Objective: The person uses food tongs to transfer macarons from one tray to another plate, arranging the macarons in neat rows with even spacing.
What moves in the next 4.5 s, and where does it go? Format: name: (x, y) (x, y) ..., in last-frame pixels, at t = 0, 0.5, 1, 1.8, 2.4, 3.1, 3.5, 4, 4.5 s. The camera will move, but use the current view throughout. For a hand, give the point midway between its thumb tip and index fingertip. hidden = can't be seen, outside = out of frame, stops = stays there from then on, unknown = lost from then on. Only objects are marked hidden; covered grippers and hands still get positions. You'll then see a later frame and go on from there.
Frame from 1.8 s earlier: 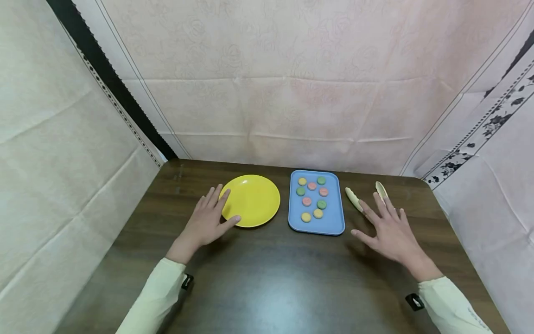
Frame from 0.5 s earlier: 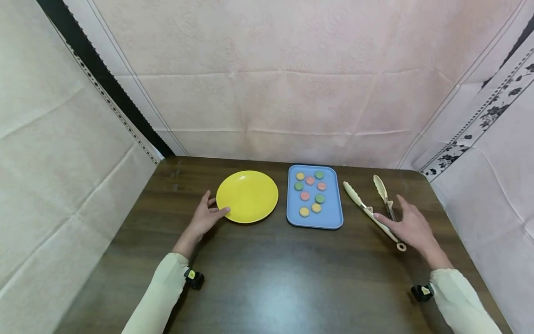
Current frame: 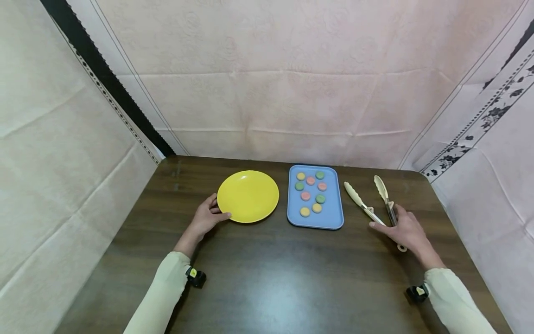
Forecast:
cream and steel food tongs: (375, 211) (375, 210) (376, 206) (382, 201) (374, 201) (358, 207) (353, 212) (349, 213) (348, 213)
right hand: (382, 213) (381, 218) (384, 212) (392, 211) (385, 209) (369, 216) (363, 219) stops

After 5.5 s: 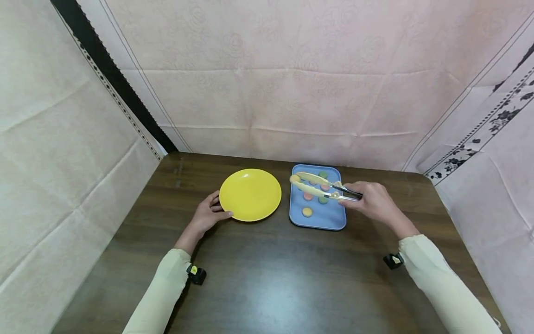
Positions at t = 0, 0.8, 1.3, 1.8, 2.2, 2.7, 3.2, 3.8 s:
cream and steel food tongs: (330, 188) (287, 178) (273, 182) (267, 187) (267, 185) (296, 179) (334, 192) (341, 211)
yellow macaron: (295, 179) (257, 173) (246, 179) (241, 183) stops
right hand: (339, 195) (296, 183) (280, 187) (274, 190) (275, 188) (304, 186) (343, 198) (351, 216)

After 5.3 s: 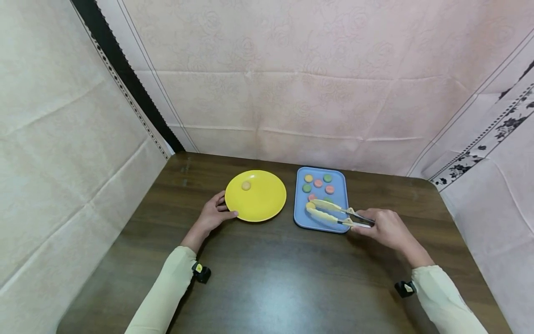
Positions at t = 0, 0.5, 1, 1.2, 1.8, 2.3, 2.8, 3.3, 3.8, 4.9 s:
cream and steel food tongs: (344, 215) (330, 195) (306, 181) (297, 180) (285, 186) (284, 188) (303, 184) (341, 189) (355, 205) (358, 213)
yellow macaron: (310, 206) (296, 186) (275, 174) (269, 175) (259, 183) stops
right hand: (352, 220) (338, 201) (313, 188) (304, 188) (291, 192) (291, 193) (310, 190) (350, 196) (363, 212) (365, 220)

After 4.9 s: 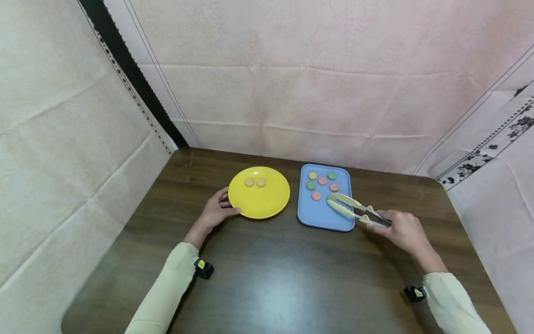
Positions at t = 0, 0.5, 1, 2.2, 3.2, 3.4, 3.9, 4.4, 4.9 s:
cream and steel food tongs: (363, 212) (363, 212) (363, 208) (308, 181) (298, 186) (301, 186) (330, 185) (350, 197) (350, 205)
green macaron: (331, 199) (332, 198) (330, 195) (280, 175) (273, 181) stops
right hand: (370, 219) (372, 219) (370, 215) (316, 188) (306, 192) (309, 191) (338, 192) (358, 205) (357, 214)

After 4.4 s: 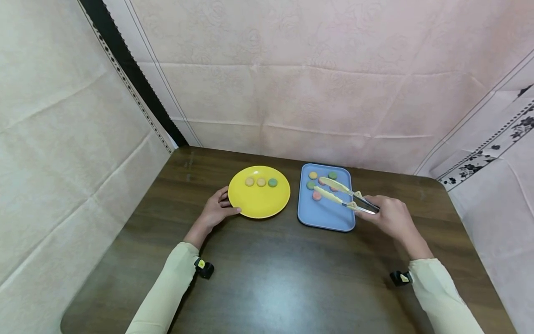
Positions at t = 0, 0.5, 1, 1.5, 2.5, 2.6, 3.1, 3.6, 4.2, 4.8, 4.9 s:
cream and steel food tongs: (350, 198) (351, 205) (348, 208) (347, 206) (298, 187) (292, 187) (277, 193) (276, 194) (287, 191) (341, 185) (349, 186)
pink macaron: (316, 196) (316, 196) (317, 194) (316, 192) (267, 179) (262, 181) (249, 187) stops
right hand: (358, 206) (358, 214) (354, 215) (354, 213) (305, 193) (299, 194) (284, 198) (283, 198) (294, 197) (349, 192) (356, 194)

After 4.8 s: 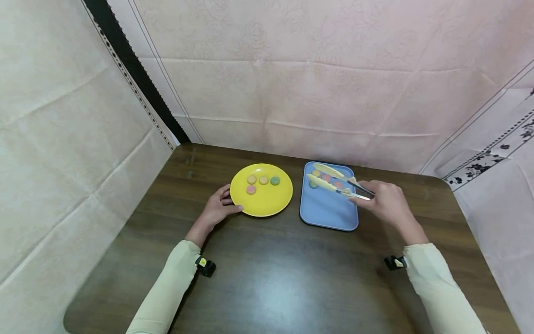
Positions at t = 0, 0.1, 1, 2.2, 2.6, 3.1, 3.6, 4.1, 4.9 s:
cream and steel food tongs: (345, 184) (353, 185) (367, 197) (360, 191) (336, 189) (306, 190) (292, 193) (293, 195) (342, 181)
pink macaron: (338, 185) (338, 185) (338, 185) (330, 175) (305, 176) (277, 181) (265, 187) stops
right hand: (353, 192) (360, 193) (373, 206) (366, 199) (344, 197) (314, 196) (299, 199) (300, 200) (350, 190)

